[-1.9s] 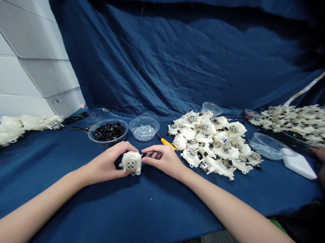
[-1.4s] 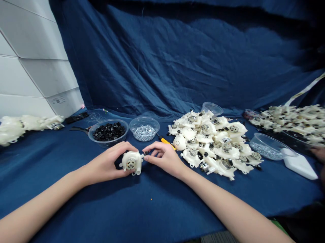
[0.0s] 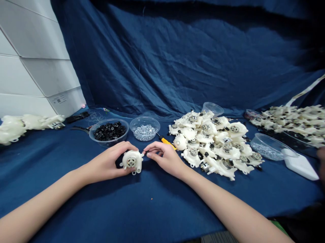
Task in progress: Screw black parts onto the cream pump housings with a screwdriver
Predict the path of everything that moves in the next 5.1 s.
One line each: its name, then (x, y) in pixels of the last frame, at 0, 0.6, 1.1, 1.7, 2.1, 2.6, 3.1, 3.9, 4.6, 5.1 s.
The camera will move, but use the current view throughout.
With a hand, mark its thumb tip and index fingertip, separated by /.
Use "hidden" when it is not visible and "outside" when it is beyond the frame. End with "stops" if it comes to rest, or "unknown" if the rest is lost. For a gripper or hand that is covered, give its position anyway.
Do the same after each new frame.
cream pump housing: (132, 161) (132, 162) (132, 162) (131, 163) (132, 162) (132, 162) (133, 161) (133, 161) (129, 155) (127, 158)
cream pump housing: (213, 165) (213, 165) (213, 165) (213, 165) (213, 165) (213, 165) (213, 165) (215, 164) (171, 170) (148, 156)
left hand: (134, 168)/(138, 153) (134, 168)/(138, 154) (133, 168)/(138, 154) (132, 168)/(138, 154) (132, 168)/(139, 155) (131, 168)/(139, 155) (133, 167)/(139, 154) (137, 168)/(139, 153) (134, 165)/(136, 145) (130, 166)/(134, 150)
right hand: (147, 155)/(143, 152) (144, 158)/(142, 153) (144, 159)/(142, 154) (143, 160)/(141, 154) (145, 159)/(140, 153) (146, 159)/(140, 154) (145, 158)/(141, 153) (213, 162)/(225, 172) (180, 168)/(197, 181) (154, 157)/(162, 165)

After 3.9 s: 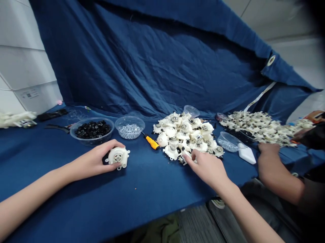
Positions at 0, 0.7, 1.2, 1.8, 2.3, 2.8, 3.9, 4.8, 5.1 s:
cream pump housing: (118, 157) (115, 153) (112, 156) (114, 157) (117, 159) (119, 162) (114, 173) stops
small black plastic part: hidden hidden hidden hidden (143, 141) (139, 150) hidden (131, 159) (131, 156)
cream pump housing: (188, 157) (152, 163) (133, 153) (135, 150) stops
left hand: (122, 163)/(124, 150) (120, 160)/(122, 143) (116, 162)/(120, 148) (116, 162)/(123, 147) (121, 168)/(128, 149) (124, 173)/(130, 151) (125, 173)/(125, 172) (126, 157)/(126, 162) (126, 156)/(125, 161)
right hand: (187, 155)/(196, 163) (161, 161)/(174, 169) (138, 154)/(146, 160) (151, 140)/(148, 139) (145, 143)/(144, 141) (138, 155)/(137, 149) (129, 172)/(127, 169) (131, 164)/(128, 154) (132, 158)/(129, 155)

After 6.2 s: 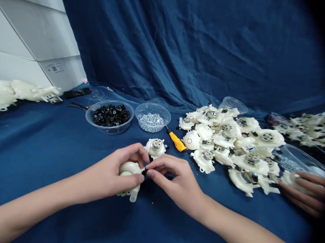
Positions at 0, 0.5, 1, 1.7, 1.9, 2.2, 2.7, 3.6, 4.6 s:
cream pump housing: (130, 178) (129, 180) (131, 176) (127, 175) (128, 172) (127, 172) (127, 171) (125, 174) (125, 174)
small black plastic part: (145, 172) (146, 172) (146, 172) (143, 162) (143, 160) (142, 157) (142, 156) (141, 160) (142, 160)
cream pump housing: (156, 148) (156, 148) (156, 148) (156, 148) (156, 148) (156, 148) (154, 147) (149, 156) (148, 157)
left hand: (149, 176)/(147, 166) (142, 183)/(148, 171) (139, 177)/(148, 170) (144, 166)/(141, 154) (145, 160)/(141, 151) (145, 158)/(141, 149) (144, 157)/(141, 149) (143, 161)/(140, 150) (145, 163)/(140, 152)
right hand: (148, 173)/(144, 171) (149, 176)/(147, 172) (149, 177)/(147, 170) (153, 173)/(147, 159) (176, 151)/(171, 139) (176, 146)/(171, 136) (164, 151)/(162, 148) (165, 151)/(157, 148) (157, 156)/(154, 149)

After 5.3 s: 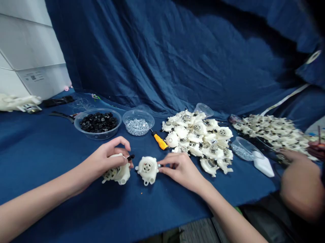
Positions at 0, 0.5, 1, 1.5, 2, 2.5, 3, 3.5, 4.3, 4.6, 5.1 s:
cream pump housing: (117, 171) (120, 170) (120, 170) (120, 170) (121, 171) (121, 170) (120, 171) (120, 173) (112, 168) (109, 164) (103, 167)
small black plastic part: (131, 157) (133, 157) (134, 158) (134, 157) (134, 158) (134, 158) (134, 158) (133, 160) (128, 159) (125, 153) (122, 158)
cream pump housing: (148, 169) (218, 193) (248, 176) (240, 171) stops
cream pump housing: (212, 151) (212, 151) (212, 151) (212, 151) (212, 151) (212, 151) (215, 150) (191, 151) (130, 176) (127, 174) (115, 194)
cream pump housing: (209, 166) (209, 166) (209, 166) (209, 166) (210, 165) (214, 171) stops
left hand: (132, 159)/(129, 150) (136, 157)/(130, 149) (137, 155)/(131, 150) (137, 156)/(131, 150) (138, 157)/(132, 151) (136, 157)/(131, 151) (137, 159)/(131, 151) (137, 162)/(132, 151) (128, 161)/(125, 152) (126, 155)/(122, 146) (119, 163)/(120, 151)
right hand: (158, 170)/(154, 165) (231, 201)/(226, 195) (251, 186)/(253, 189) (243, 182)/(246, 178) (209, 164)/(213, 164) (216, 169)/(220, 163) (222, 150)/(219, 151) (200, 148)/(195, 147) (130, 162)/(124, 166) (130, 186)/(129, 154) (118, 192)/(116, 162)

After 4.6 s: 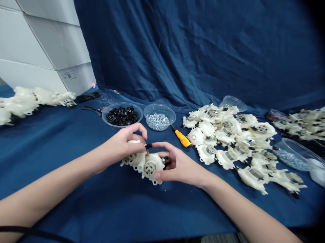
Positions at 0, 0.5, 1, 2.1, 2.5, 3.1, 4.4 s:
cream pump housing: (134, 157) (128, 158) (129, 157) (137, 164) (136, 165) (134, 164) (141, 153)
small black plastic part: (148, 146) (146, 152) (144, 149) (151, 155) (150, 154) (148, 154) (151, 142)
cream pump housing: (151, 168) (140, 189) (168, 189) hidden hidden hidden hidden
left hand: (150, 148)/(145, 139) (144, 156)/(144, 144) (147, 148)/(143, 140) (153, 156)/(150, 148) (151, 156)/(148, 147) (146, 155)/(146, 148) (152, 146)/(152, 141)
right hand: (155, 181)/(151, 147) (145, 186)/(139, 154) (169, 187)/(159, 150) (288, 157)/(291, 158) (305, 161)/(321, 160) (158, 121)/(161, 118) (154, 157)/(155, 151)

